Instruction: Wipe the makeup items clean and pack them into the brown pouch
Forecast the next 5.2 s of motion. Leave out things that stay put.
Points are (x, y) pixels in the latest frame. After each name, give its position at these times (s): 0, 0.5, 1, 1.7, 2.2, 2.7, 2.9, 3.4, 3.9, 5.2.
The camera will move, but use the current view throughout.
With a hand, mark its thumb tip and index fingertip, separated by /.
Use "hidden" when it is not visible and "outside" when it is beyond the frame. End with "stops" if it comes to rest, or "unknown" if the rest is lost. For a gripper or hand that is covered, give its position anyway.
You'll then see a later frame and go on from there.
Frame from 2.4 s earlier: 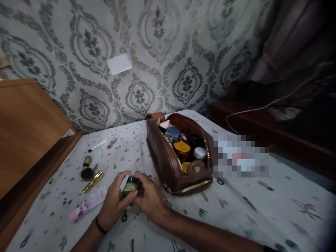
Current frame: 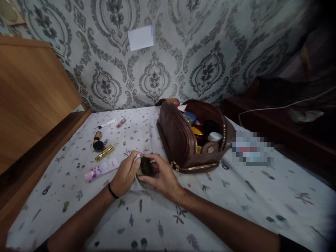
green jar with dark lid: (144, 167) (142, 169) (147, 163) (151, 159) (149, 156) (145, 161) (144, 162) (148, 159) (143, 166) (143, 164)
white wipe: (138, 158) (138, 158) (138, 158) (146, 161) (137, 157) (126, 149) (130, 150) (139, 158) (135, 161) (134, 158)
left hand: (140, 157)/(144, 160) (136, 154)/(134, 166) (137, 162)/(143, 145) (144, 163)/(146, 150) (137, 159)/(140, 144) (124, 144)/(123, 138) (130, 148)/(131, 143) (145, 163)/(143, 146) (139, 155)/(136, 160) (143, 163)/(141, 159)
right hand: (138, 177)/(142, 158) (136, 181)/(142, 162) (139, 170)/(147, 158) (143, 169)/(149, 156) (144, 162)/(152, 155) (139, 171)/(148, 160) (140, 170)/(148, 160) (142, 171)/(147, 157) (138, 177)/(142, 160) (138, 175)/(140, 155)

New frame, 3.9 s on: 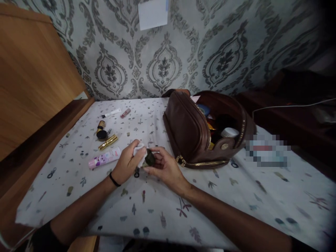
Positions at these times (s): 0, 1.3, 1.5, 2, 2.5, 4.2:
white wipe: (140, 153) (140, 149) (139, 150) (139, 151) (134, 150) hidden
left hand: (146, 147)/(142, 152) (150, 155)/(146, 151) (152, 159)/(148, 151) (151, 156)/(147, 159) (144, 145)/(141, 165) unknown

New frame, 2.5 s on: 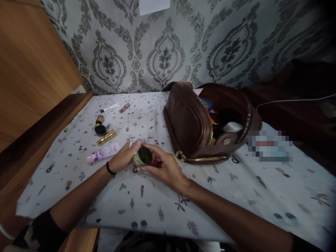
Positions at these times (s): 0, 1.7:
right hand: (140, 168)/(141, 146) (141, 162)/(148, 150)

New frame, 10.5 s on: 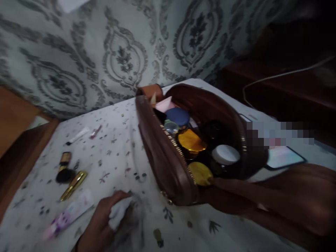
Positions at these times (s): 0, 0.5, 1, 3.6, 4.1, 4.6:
white wipe: (124, 216) (120, 224) (12, 172) hidden hidden (115, 211)
small black round jar: (65, 176) (65, 176) (65, 176) (127, 209) (133, 216) (126, 217)
brown leather pouch: hidden (195, 137) (187, 146) stops
left hand: (129, 208)/(131, 208) (126, 212)/(122, 218) outside/(14, 162) (121, 227)/(127, 205) (120, 233)/(137, 232) (113, 227)/(114, 203)

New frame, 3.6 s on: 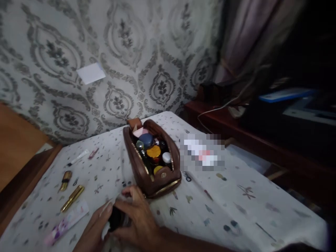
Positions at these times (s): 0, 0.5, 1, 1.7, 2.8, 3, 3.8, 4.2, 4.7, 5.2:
white wipe: hidden hidden (108, 207) (107, 213) (131, 186) (131, 185) (134, 187) (133, 187) (92, 183) (92, 186)
small black round jar: (117, 218) (121, 217) (116, 222) (118, 235) hidden hidden hidden hidden hidden hidden
gold makeup tube: (72, 198) (72, 198) (72, 198) (72, 198) (72, 198) (72, 198) (72, 198) (72, 198) (72, 198) (78, 194)
left hand: (111, 222)/(117, 205) (111, 203)/(121, 213) (106, 214)/(107, 204) (106, 208)/(116, 211) (129, 174)/(131, 170) (129, 175)/(131, 172) (131, 182)/(133, 173) (131, 179)/(133, 171) (92, 182)/(94, 176) (77, 192)/(80, 185)
right hand: (107, 239)/(110, 207) (116, 233)/(109, 209) (111, 240)/(111, 215) outside/(115, 221) (150, 164)/(145, 160) (150, 162)/(145, 161) (176, 176)/(163, 177) (174, 176)/(162, 176) (148, 206)/(137, 208) (99, 226)/(94, 228)

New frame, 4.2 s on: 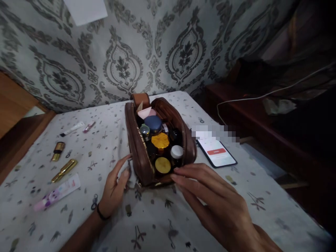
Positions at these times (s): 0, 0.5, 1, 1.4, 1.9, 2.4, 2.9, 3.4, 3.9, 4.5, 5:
white wipe: (129, 175) (82, 163) (81, 168) (80, 172) (88, 179) (86, 189) (85, 181) (90, 182) (102, 185) (83, 196) (86, 203)
gold makeup tube: (64, 170) (64, 170) (70, 167) (81, 173) (96, 188) (96, 193) (89, 190) (98, 194) (103, 193) (93, 193) (90, 194)
brown leather pouch: (159, 141) (152, 150) stops
left hand: (128, 167)/(131, 156) (81, 164)/(85, 155) (69, 166)/(72, 158) (78, 176)/(84, 155) (90, 182)/(95, 163) (87, 175)/(95, 179) (79, 168)/(88, 169) (92, 175)/(100, 173) (98, 186)/(107, 181) (89, 178)/(100, 182) (85, 173)/(96, 180)
right hand: (186, 182)/(171, 181) (146, 211)/(131, 214) (89, 206)/(83, 206) (86, 197)/(89, 182) (88, 198)/(99, 196) (101, 197)/(100, 193) (100, 194)/(102, 194) (97, 196)/(101, 198) (98, 196)/(101, 194) (92, 199)/(97, 189) (90, 199)/(96, 190)

